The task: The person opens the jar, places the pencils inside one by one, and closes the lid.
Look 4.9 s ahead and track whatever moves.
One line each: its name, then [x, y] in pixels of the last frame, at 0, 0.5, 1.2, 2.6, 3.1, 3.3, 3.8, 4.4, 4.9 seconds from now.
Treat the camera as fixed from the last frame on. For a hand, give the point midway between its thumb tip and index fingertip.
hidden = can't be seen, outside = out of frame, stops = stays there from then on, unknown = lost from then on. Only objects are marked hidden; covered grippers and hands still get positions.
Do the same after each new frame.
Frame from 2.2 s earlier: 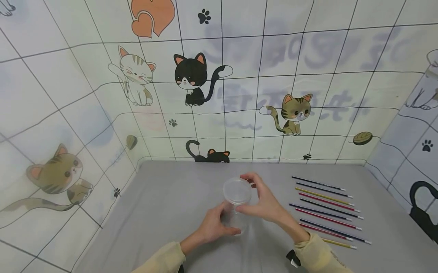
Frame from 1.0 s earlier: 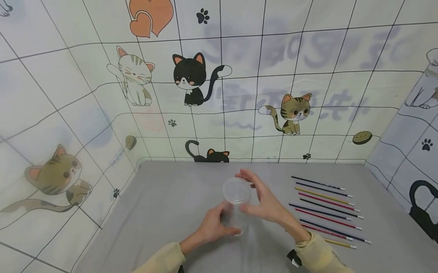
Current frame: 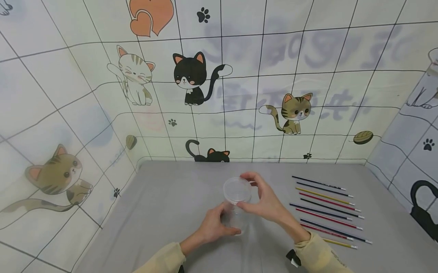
clear round plastic lid: [237, 190] [237, 189] [237, 189] [249, 180] [261, 179] [262, 181] [263, 192] [261, 202] [261, 210]
right hand: [242, 190] [242, 190] [242, 191] [254, 180] [265, 178] [265, 181] [263, 191] [262, 201] [263, 210]

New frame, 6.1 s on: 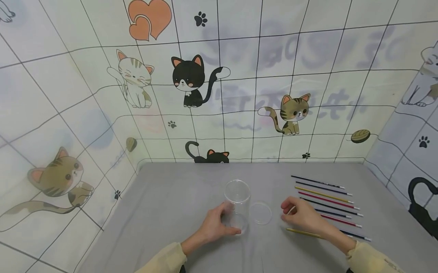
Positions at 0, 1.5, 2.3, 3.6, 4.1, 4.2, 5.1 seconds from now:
yellow pencil: [320, 237] [320, 237] [321, 236] [318, 232] [308, 223] [306, 220] [274, 185]
right hand: [284, 215] [302, 230] [302, 234] [301, 219] [295, 205] [293, 201] [267, 164]

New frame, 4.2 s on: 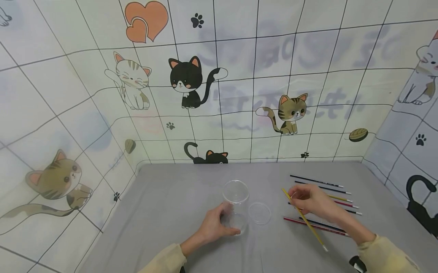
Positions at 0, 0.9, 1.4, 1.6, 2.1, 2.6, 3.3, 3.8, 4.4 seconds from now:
yellow pencil: [305, 219] [272, 185] [255, 167] [250, 163] [242, 158] [241, 171] [240, 181] [240, 191] [237, 207]
right hand: [292, 201] [265, 164] [252, 147] [248, 142] [243, 137] [240, 151] [238, 166] [241, 177] [242, 183]

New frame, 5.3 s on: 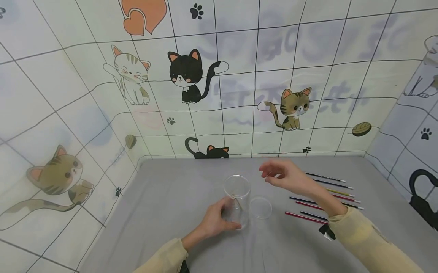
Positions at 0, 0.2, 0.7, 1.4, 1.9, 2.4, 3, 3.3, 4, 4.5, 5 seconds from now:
red pencil: [319, 221] [319, 221] [319, 221] [319, 221] [319, 221] [319, 221] [319, 221] [319, 221] [320, 223] [317, 212] [301, 193]
right hand: [266, 176] [269, 178] [282, 187] [293, 199] [299, 207] [297, 209] [296, 211] [296, 214] [296, 213] [295, 192] [283, 171]

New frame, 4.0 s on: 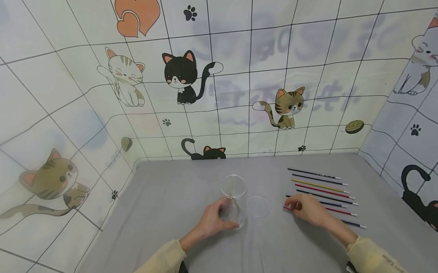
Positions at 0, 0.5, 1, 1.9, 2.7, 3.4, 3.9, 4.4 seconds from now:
red pencil: [315, 220] [312, 209] [296, 190] [257, 162] [235, 151] [235, 170] [235, 180] [234, 185]
right hand: [292, 210] [291, 190] [279, 169] [250, 136] [233, 123] [231, 146] [231, 158] [231, 165]

